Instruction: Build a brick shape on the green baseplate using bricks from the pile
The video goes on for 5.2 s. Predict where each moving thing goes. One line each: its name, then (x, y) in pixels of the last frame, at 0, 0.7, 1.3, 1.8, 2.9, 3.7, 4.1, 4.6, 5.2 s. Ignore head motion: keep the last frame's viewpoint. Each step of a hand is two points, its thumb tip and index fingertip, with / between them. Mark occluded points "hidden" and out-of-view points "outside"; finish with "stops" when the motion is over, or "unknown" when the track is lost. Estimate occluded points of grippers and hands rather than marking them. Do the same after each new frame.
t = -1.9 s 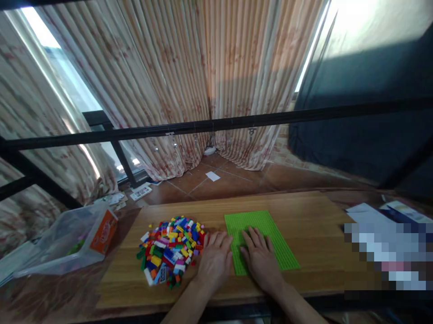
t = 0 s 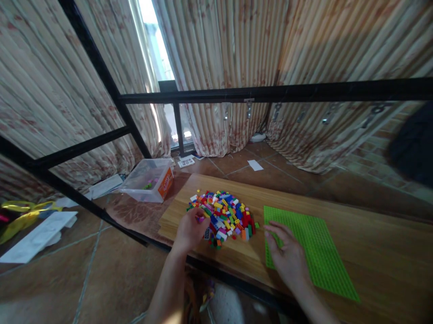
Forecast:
yellow brick: hidden (287, 231) (276, 224) (274, 226) (279, 229) (278, 228) (280, 226) (283, 234) (286, 230)
dark green brick: hidden (290, 227) (306, 236) (311, 240) (301, 232) (305, 233) (307, 238) (301, 236) (294, 234)
left hand: (209, 219)/(207, 216) (290, 224)/(289, 234) (277, 216)/(278, 225) (276, 218)/(277, 227) (284, 223)/(280, 228) (283, 236)/(281, 223) (284, 230)/(286, 228) (286, 229)/(284, 223) (270, 223)/(273, 219)
right hand: (268, 233)/(263, 228) (290, 230)/(283, 221) (304, 237)/(297, 234) (307, 240)/(302, 235) (298, 234)/(293, 222) (305, 235)/(298, 224) (307, 240)/(300, 231) (285, 239)/(281, 227) (288, 237)/(286, 226)

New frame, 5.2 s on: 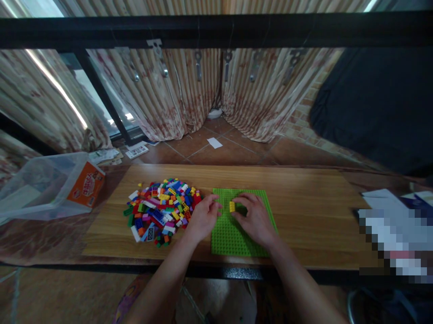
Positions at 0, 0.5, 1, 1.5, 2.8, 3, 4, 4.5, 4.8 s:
left hand: (216, 205)/(221, 199) (218, 207)/(221, 199) (219, 207)/(222, 199) (219, 207)/(222, 200) (221, 209)/(226, 201) (221, 211)/(228, 203) (223, 217)/(229, 207) (225, 208)/(229, 210) (228, 205)/(231, 207)
right hand: (234, 212)/(232, 202) (228, 213)/(228, 202) (229, 210)/(227, 203) (228, 211)/(226, 205) (229, 212)/(228, 197) (254, 202)/(254, 195) (238, 207)/(236, 205) (243, 210)/(238, 205) (242, 210)/(238, 205)

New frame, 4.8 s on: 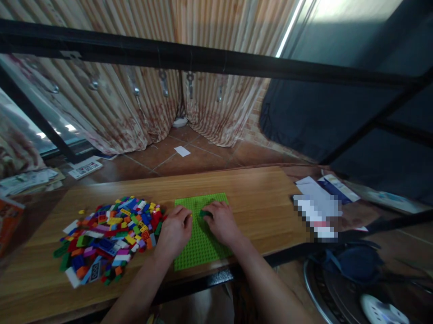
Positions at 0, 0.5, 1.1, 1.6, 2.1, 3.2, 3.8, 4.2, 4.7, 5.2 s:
left hand: (190, 216)/(194, 218) (192, 215)/(192, 212) (191, 217)/(191, 208) (186, 225)/(191, 205) (188, 225)/(193, 209) (188, 226)/(194, 215) (195, 216)/(194, 214) (193, 212)/(194, 215) (191, 213)/(193, 217) (192, 216)/(196, 217)

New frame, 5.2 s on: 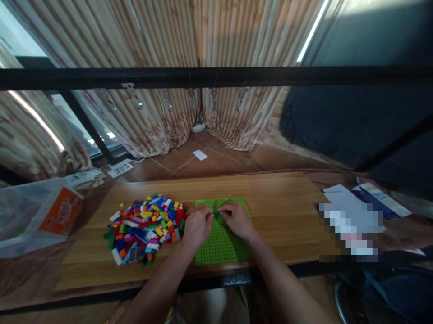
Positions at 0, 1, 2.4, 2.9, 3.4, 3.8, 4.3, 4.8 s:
grey brick: hidden hidden (202, 217) (204, 213) (225, 205) (217, 221) (210, 228) (210, 226)
left hand: (211, 215)/(214, 217) (169, 198)/(173, 194) (204, 212)/(198, 224) (205, 214)/(203, 222) (188, 211)/(192, 216) (183, 219)/(188, 221) (191, 222)/(194, 223) (205, 226)/(207, 230)
right hand: (222, 212)/(216, 213) (181, 242)/(175, 229) (196, 221)/(196, 213) (200, 221)/(199, 211) (224, 211)/(221, 201) (218, 227)/(213, 220) (210, 231)/(206, 225) (213, 226)/(209, 224)

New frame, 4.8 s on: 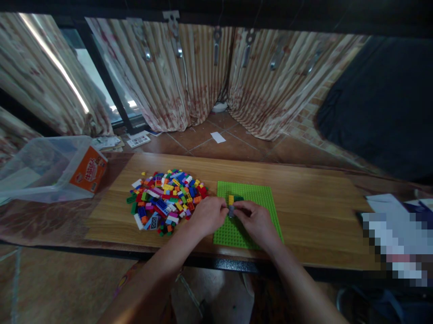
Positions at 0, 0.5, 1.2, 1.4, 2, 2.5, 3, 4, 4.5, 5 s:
dark green brick: hidden hidden hidden hidden hidden hidden hidden (202, 203) (201, 207) (196, 212)
left hand: (226, 209)/(226, 213) (227, 207)/(229, 211) (225, 207)/(229, 211) (224, 208)/(228, 212) (228, 211)/(227, 218) (227, 212)/(229, 217) (226, 212)/(229, 217) (185, 168)/(186, 174) (176, 168)/(178, 174) (185, 170)/(186, 175)
right hand: (235, 210)/(231, 208) (235, 207)/(230, 208) (236, 207)/(229, 208) (235, 207)/(228, 209) (236, 210)/(232, 212) (235, 212)/(232, 215) (235, 212)/(231, 215) (202, 208)/(197, 196) (205, 208)/(206, 197) (196, 219)/(194, 208)

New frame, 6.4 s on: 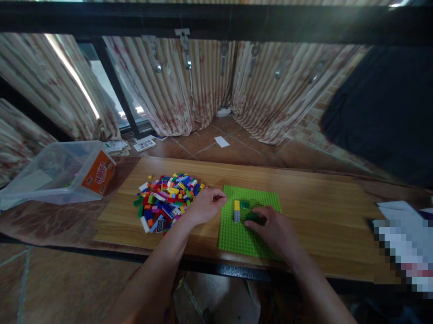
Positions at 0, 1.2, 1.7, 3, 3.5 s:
dark green brick: (250, 217) (240, 225) stops
left hand: (226, 200)/(227, 206) (229, 214)/(232, 215) (230, 219)/(233, 217) stops
right hand: (248, 220)/(250, 213) (243, 230)/(241, 228) stops

